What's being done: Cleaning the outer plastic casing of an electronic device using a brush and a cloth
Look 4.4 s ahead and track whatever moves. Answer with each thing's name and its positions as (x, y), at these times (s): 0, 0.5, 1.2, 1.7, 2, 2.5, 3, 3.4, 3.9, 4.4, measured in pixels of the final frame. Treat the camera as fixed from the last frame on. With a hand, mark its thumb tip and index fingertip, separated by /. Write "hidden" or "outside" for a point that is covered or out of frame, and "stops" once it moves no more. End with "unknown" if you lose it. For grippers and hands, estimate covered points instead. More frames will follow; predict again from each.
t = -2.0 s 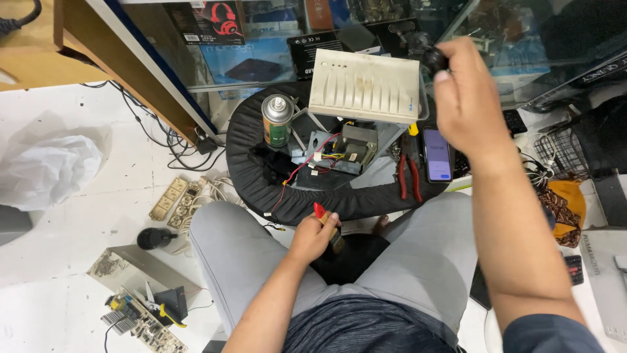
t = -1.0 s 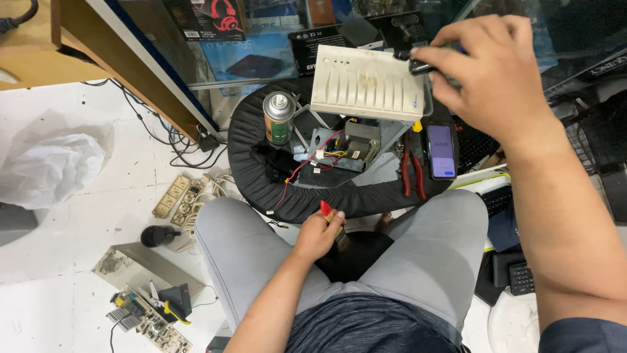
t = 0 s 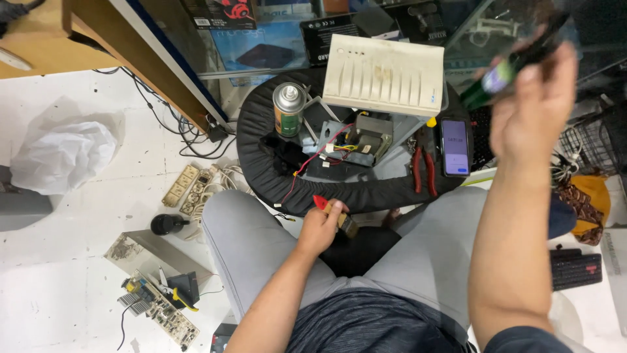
red-tipped wooden paintbrush: (335, 215) (342, 217) (325, 207) (315, 149) (383, 33) (417, 5) (429, 37) (443, 48) (449, 10) (489, 68)
electronic device with beige plastic casing: (384, 75) (384, 75) (384, 75) (384, 75) (384, 75) (373, 84) (380, 86) (391, 88) (378, 87) (335, 73)
green spray bottle with black nozzle: (505, 74) (413, 158) (404, 156) stops
left hand: (338, 203)/(347, 214) (347, 206)/(354, 214) (331, 204)/(333, 200) (332, 130)/(330, 129) (406, 20)/(389, 45) outside/(418, 16) (449, 27)/(431, 52) (464, 33)/(441, 58) (469, 4)/(447, 29) (460, 74)/(474, 61)
right hand: (515, 73)/(536, 41) (419, 152)/(431, 137) (393, 160)/(410, 134) (408, 157)/(444, 124) (423, 139)/(473, 42) (394, 134)/(414, 64) (394, 134)/(414, 65) (395, 136)/(417, 66) (395, 135)/(414, 68) (388, 135)/(403, 90)

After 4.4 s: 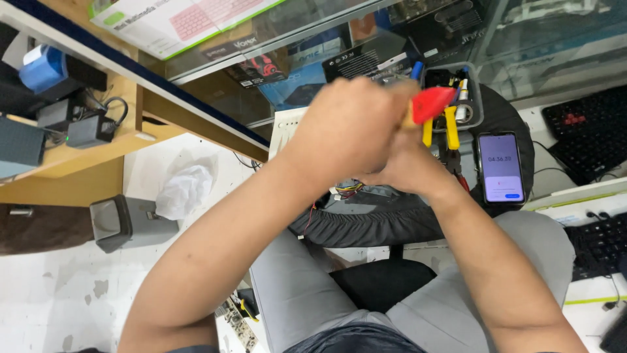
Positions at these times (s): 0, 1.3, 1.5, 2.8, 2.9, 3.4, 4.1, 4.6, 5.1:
red-tipped wooden paintbrush: (413, 111) (320, 124) (295, 151) (272, 203) (254, 203) (220, 137) (251, 111) (272, 125) (260, 121)
electronic device with beige plastic casing: (292, 129) (351, 134) (330, 132) (356, 119) (359, 119) (361, 128) (358, 130) (354, 131) (352, 129)
left hand: (382, 121)/(391, 107) (338, 115)/(317, 128) (321, 139)/(306, 155) (298, 195)/(294, 185) (258, 185)/(268, 173) (227, 120)/(237, 149) (265, 92)/(248, 122) (282, 104)/(260, 130) (277, 108)/(262, 133)
right hand: (355, 177)/(370, 130) (355, 176)/(370, 110) (354, 177)/(371, 109) (375, 163)/(395, 102) (378, 163)/(396, 101) (390, 165)/(399, 106) (387, 165)/(395, 107) (381, 168)/(390, 107) (379, 167)/(389, 106)

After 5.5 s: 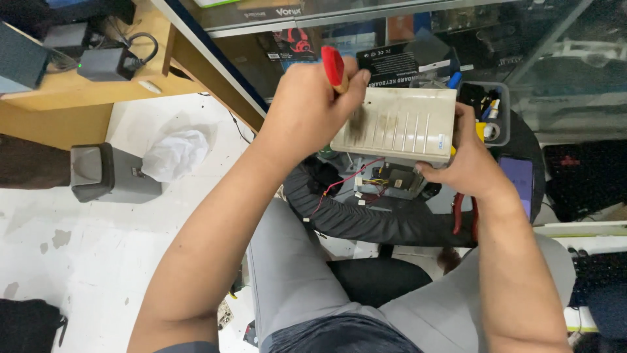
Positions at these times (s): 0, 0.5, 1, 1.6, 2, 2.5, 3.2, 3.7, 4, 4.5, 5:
red-tipped wooden paintbrush: (342, 90) (347, 100) (353, 101) (365, 93) (366, 79) (329, 122) (373, 154) (370, 164) (369, 171) (363, 100) (371, 89)
left hand: (364, 81)/(335, 105) (369, 86)/(337, 108) (375, 85)/(344, 106) (385, 81)/(359, 109) (386, 69)/(354, 97) (348, 120)/(343, 106) (381, 176)/(381, 165) (382, 167)/(382, 162) (378, 164)/(378, 169) (372, 101)/(376, 100) (385, 75)/(372, 95)

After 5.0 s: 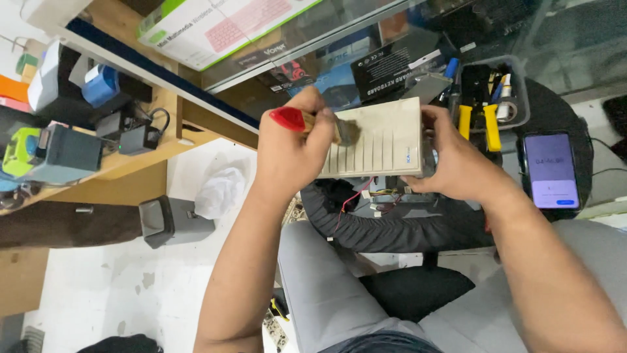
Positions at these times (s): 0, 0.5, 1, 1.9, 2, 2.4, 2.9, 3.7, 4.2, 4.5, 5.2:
red-tipped wooden paintbrush: (315, 124) (313, 119) (304, 122) (318, 117) (317, 104) (331, 95) (315, 84) (326, 92) (332, 116) (338, 115) (369, 136)
electronic device with beige plastic casing: (364, 139) (365, 140) (368, 142) (367, 140) (368, 141) (370, 137) (363, 140) (365, 140) (368, 140) (370, 141) (392, 147)
left hand: (323, 108)/(319, 128) (329, 103)/(328, 125) (325, 110)/(325, 133) (335, 104)/(328, 124) (330, 95)/(324, 113) (348, 77)/(338, 101) (325, 65)/(304, 94) (346, 82)/(327, 110) (352, 108)/(340, 128) (358, 107)/(341, 125) (393, 127)/(373, 145)
right hand: (406, 184)/(417, 110) (403, 184)/(415, 111) (403, 183)/(413, 112) (403, 181)/(411, 112) (405, 181)/(411, 113) (404, 181)/(412, 113) (400, 181)/(407, 113) (401, 181)/(409, 114) (401, 185)/(408, 116) stops

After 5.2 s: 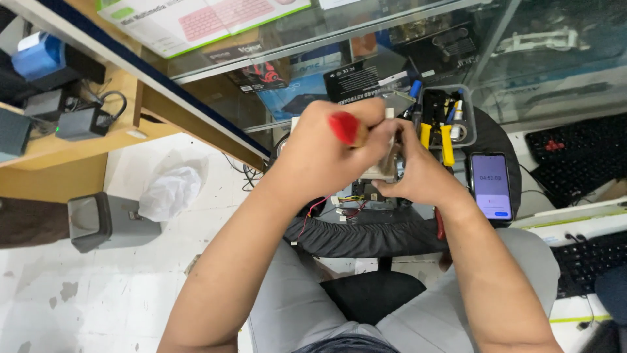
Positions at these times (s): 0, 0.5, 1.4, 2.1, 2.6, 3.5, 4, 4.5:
red-tipped wooden paintbrush: (359, 135) (367, 95) (279, 106) (266, 215) (384, 222) (261, 223) (286, 203) (280, 208)
electronic device with beige plastic casing: (367, 152) (353, 150) (343, 141) (351, 142) (353, 137) (398, 147) (447, 133) (437, 142)
left hand: (382, 128)/(363, 143) (391, 84)/(365, 104) (294, 98)/(279, 118) (271, 213)/(264, 201) (376, 233)/(385, 222) (245, 215)/(268, 205) (272, 199)/(288, 189) (273, 198)/(287, 198)
right hand: (375, 189)/(383, 129) (374, 184)/(385, 127) (376, 182)/(388, 122) (377, 183)/(393, 124) (378, 180)/(397, 124) (416, 178)/(413, 133) (415, 179)/(405, 134) (423, 202)/(416, 160)

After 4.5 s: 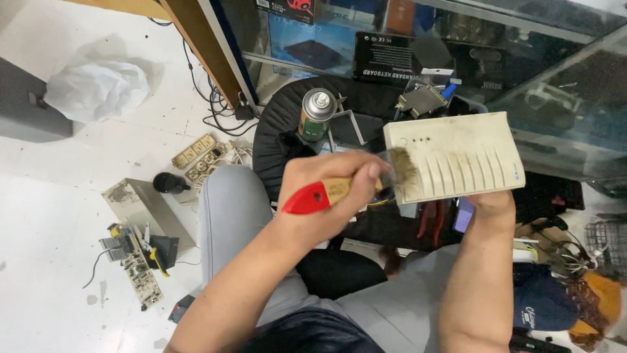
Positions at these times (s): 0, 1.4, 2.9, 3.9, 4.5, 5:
red-tipped wooden paintbrush: (353, 186) (400, 147) (333, 206) (358, 213) stops
electronic device with beige plastic casing: (455, 157) (413, 153) (429, 144) (442, 157) (452, 158) (448, 159)
black cloth: (296, 147) (296, 147) (296, 147) (376, 134) (430, 170) (425, 158)
left hand: (386, 181)/(392, 184) (385, 133)/(378, 159) (320, 223)/(334, 205) (375, 149)/(401, 117) (444, 177)/(452, 170) (435, 166)/(440, 169)
right hand: (416, 206)/(428, 166) (426, 195)/(454, 138) (436, 189)/(453, 151) (465, 226)/(511, 133) (447, 209)/(505, 125) (446, 210)/(497, 130)

